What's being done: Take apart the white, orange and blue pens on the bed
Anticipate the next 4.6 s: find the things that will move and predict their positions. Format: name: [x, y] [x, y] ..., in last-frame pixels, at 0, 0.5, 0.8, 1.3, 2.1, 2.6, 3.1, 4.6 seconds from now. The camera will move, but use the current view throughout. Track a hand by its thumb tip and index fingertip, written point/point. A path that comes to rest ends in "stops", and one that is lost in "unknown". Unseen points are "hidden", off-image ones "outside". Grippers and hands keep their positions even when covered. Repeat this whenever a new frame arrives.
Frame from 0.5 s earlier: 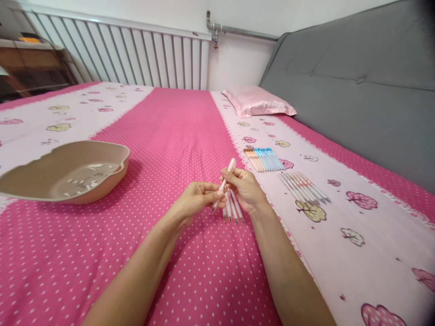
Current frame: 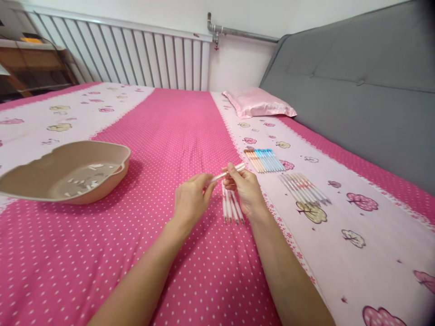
white and pink pen: [228, 173] [227, 175] [225, 180] [228, 174] [227, 172] [225, 173] [224, 175] [214, 178]
left hand: [216, 183]/[214, 182] [220, 184]/[218, 190] [221, 184]/[225, 199] [220, 186]/[213, 179] [214, 179]/[212, 181] [219, 184]/[212, 174] [209, 173]/[210, 194] [212, 178]/[209, 192]
right hand: [227, 165]/[224, 171] [225, 167]/[221, 176] [230, 167]/[225, 176] [239, 160]/[234, 167] [239, 162]/[240, 167] [239, 163]/[240, 166] [239, 168]/[240, 164] [250, 159]/[252, 166]

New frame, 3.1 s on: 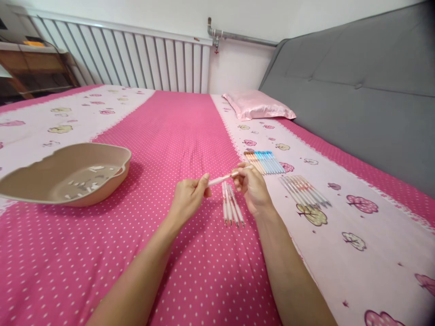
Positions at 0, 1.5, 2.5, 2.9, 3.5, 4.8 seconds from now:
white and pink pen: [225, 177] [215, 181] [208, 184] [195, 177] [192, 175] [193, 173]
white and pink pen: [237, 206] [237, 206] hidden hidden [237, 207] [233, 178]
thin white pen refill: hidden [237, 171] [211, 179] [210, 176] [209, 171] [209, 171]
left hand: [210, 175]/[211, 196] [212, 181]/[209, 195] [220, 189]/[216, 194] [201, 181]/[200, 189] [196, 182]/[195, 176] [228, 193]/[230, 198]
right hand: [239, 170]/[241, 166] [250, 162]/[253, 168] [218, 166]/[211, 180] [215, 174]/[214, 168] [231, 201]/[234, 202] [231, 174]/[234, 175]

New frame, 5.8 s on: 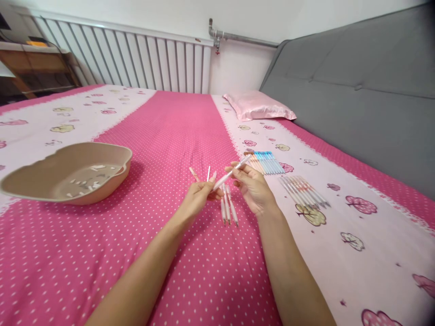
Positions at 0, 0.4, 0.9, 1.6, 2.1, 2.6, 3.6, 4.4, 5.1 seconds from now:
white and pink pen: [230, 174] [230, 172] [231, 172] [230, 172] [230, 172] [217, 179] [216, 177] [213, 180] [189, 178]
thin white pen refill: hidden hidden hidden hidden hidden [230, 171] [213, 172] [204, 174] [180, 168]
left hand: [216, 178]/[222, 194] [222, 186]/[216, 183] [222, 184]/[216, 181] [216, 179]/[216, 184] [216, 178]/[217, 190] [211, 174]/[215, 192] [219, 180]/[219, 186] [217, 185]/[217, 186] [193, 177]/[189, 180]
right hand: [234, 169]/[234, 164] [234, 169]/[234, 165] [235, 168]/[236, 164] [234, 168]/[235, 164] [235, 167]/[236, 163] [241, 172]/[244, 171] [227, 171]/[223, 173] [215, 176]/[210, 168] [223, 175]/[228, 166]

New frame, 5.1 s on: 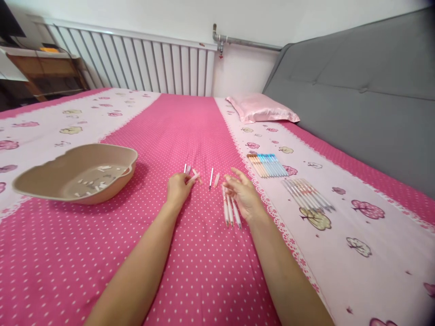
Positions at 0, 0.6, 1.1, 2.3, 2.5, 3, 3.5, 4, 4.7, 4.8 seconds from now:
white and pink pen: [236, 210] [235, 206] [233, 178] [235, 175] [234, 174] [234, 174] [234, 175] [233, 174] [222, 180] [221, 179]
thin white pen refill: [185, 169] [193, 173] stops
left hand: [197, 178]/[193, 181] [196, 181]/[187, 169] [226, 191]/[221, 186] [220, 181]/[219, 183] [215, 175]/[215, 187] [216, 177]/[217, 189] [222, 181]/[220, 182] [226, 186]/[219, 176] [214, 174]/[218, 193] [214, 174]/[219, 193]
right hand: [227, 176]/[231, 168] [230, 201]/[234, 201] [228, 175]/[232, 177] [237, 172]/[238, 168] [238, 171]/[238, 167] [238, 171]/[239, 166] [237, 171]/[238, 166] [237, 170]/[238, 166] [257, 165]/[257, 165] [262, 168]/[263, 168]

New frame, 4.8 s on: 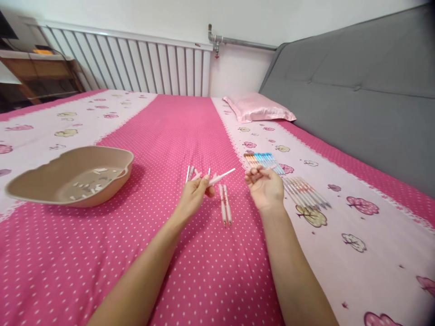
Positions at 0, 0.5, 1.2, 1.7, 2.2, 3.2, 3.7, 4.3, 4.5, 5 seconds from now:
white and pink pen: [215, 180] [222, 185] [222, 181] [212, 175] [184, 171] [188, 173] stops
white and pink pen: [228, 205] [228, 205] [228, 205] [228, 205] [228, 205] [228, 178] [229, 176] [229, 175] [229, 175] [232, 172]
thin white pen refill: [228, 172] [246, 174] [220, 168] [207, 169] [199, 171] [182, 175] stops
left hand: [210, 175]/[215, 194] [218, 184]/[218, 198] [224, 185]/[225, 186] [216, 184]/[219, 184] [184, 177]/[182, 176] [225, 194]/[219, 185] [225, 185]/[225, 191] [221, 185]/[217, 185] [211, 176]/[217, 195] [217, 180]/[215, 187]
right hand: [257, 168]/[259, 168] [260, 159]/[257, 164] [240, 161]/[225, 171] [222, 170]/[208, 161] [226, 176]/[226, 174] [222, 177]/[226, 180] [226, 175]/[226, 176] [231, 172]/[230, 167] [232, 171]/[230, 166] [233, 170]/[232, 164]

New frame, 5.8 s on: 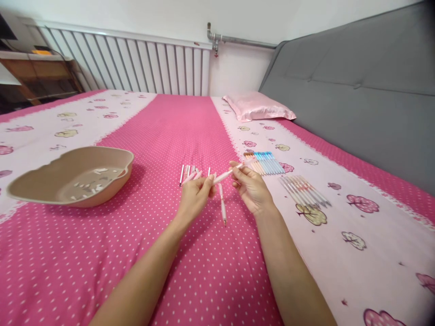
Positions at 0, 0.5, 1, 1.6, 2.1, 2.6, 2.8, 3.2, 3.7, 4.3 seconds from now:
white and pink pen: [229, 173] [213, 178] [227, 188] [220, 181] [214, 176] [206, 172] [171, 168] [183, 174] stops
white and pink pen: [223, 204] [223, 204] [223, 204] [223, 204] [223, 204] [223, 204] [223, 204] [222, 204] [223, 178] [226, 177]
thin white pen refill: hidden [229, 171] [244, 174] [228, 170] [212, 166] [207, 163] [169, 162] [178, 174] stops
left hand: [213, 175]/[216, 193] [207, 170]/[211, 191] [228, 190]/[221, 203] [224, 187]/[222, 192] [221, 185]/[220, 189] [211, 182]/[210, 183] [174, 173]/[173, 179] [184, 177]/[178, 174] [221, 193]/[218, 189] [224, 185]/[225, 194]
right hand: [234, 168]/[233, 163] [254, 162]/[254, 164] [254, 159]/[252, 164] [223, 173]/[223, 181] [216, 174]/[206, 179] [217, 176]/[215, 165] [220, 178]/[226, 174] [218, 201]/[225, 193] [218, 178]/[222, 179] [224, 175]/[223, 178]

